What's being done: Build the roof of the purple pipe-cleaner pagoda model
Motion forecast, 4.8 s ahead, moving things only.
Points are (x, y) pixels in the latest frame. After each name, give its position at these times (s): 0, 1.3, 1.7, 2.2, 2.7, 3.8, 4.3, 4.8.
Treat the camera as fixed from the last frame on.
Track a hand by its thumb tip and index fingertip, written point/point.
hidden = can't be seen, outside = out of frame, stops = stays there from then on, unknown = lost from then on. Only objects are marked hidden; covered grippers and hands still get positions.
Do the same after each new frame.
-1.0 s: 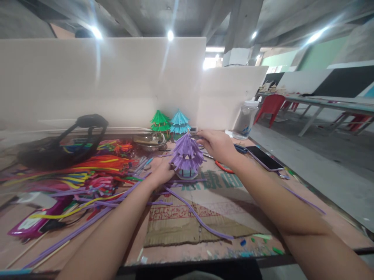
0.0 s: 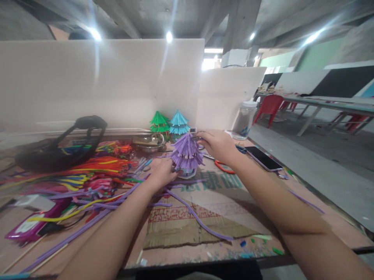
purple pipe-cleaner pagoda: (188, 155) (187, 155) (187, 155) (186, 155) (187, 154) (187, 155) (184, 153) (179, 152)
left hand: (180, 171)/(174, 167) (180, 171)/(173, 168) (180, 171)/(174, 168) (181, 172)/(175, 168) (182, 172)/(175, 167) (182, 171)/(174, 169) (176, 168)/(174, 165) (171, 172)/(172, 168)

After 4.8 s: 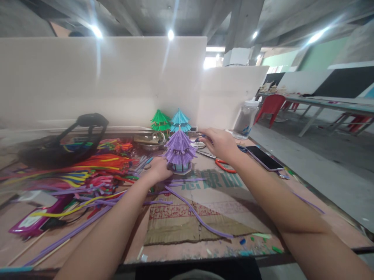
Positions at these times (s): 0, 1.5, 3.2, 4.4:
left hand: (171, 170)/(172, 166) (180, 167)/(170, 167) (177, 166)/(174, 160) (177, 166)/(174, 159)
right hand: (200, 139)/(198, 133) (196, 145)/(197, 143) stops

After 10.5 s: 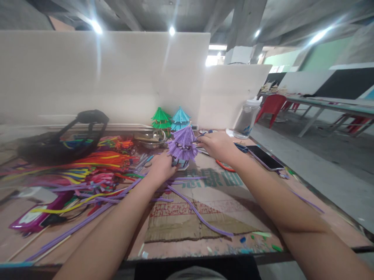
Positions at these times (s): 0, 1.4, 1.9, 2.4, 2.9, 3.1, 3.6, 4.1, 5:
purple pipe-cleaner pagoda: (183, 146) (182, 147) (183, 147) (183, 147) (183, 147) (183, 147) (172, 147) (172, 147) (170, 149)
right hand: (198, 144)/(199, 141) (198, 143)/(197, 140) (197, 144)/(196, 141) (197, 145)/(197, 141) (197, 144)/(196, 141) (197, 144)/(197, 140) (202, 138)/(202, 132) (199, 152)/(199, 149) (198, 156)/(199, 153)

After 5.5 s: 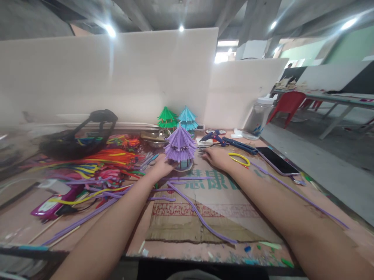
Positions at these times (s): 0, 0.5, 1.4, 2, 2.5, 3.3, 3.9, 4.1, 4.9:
right hand: (204, 154)/(204, 150) (199, 143)/(200, 139) (200, 145)/(201, 142) stops

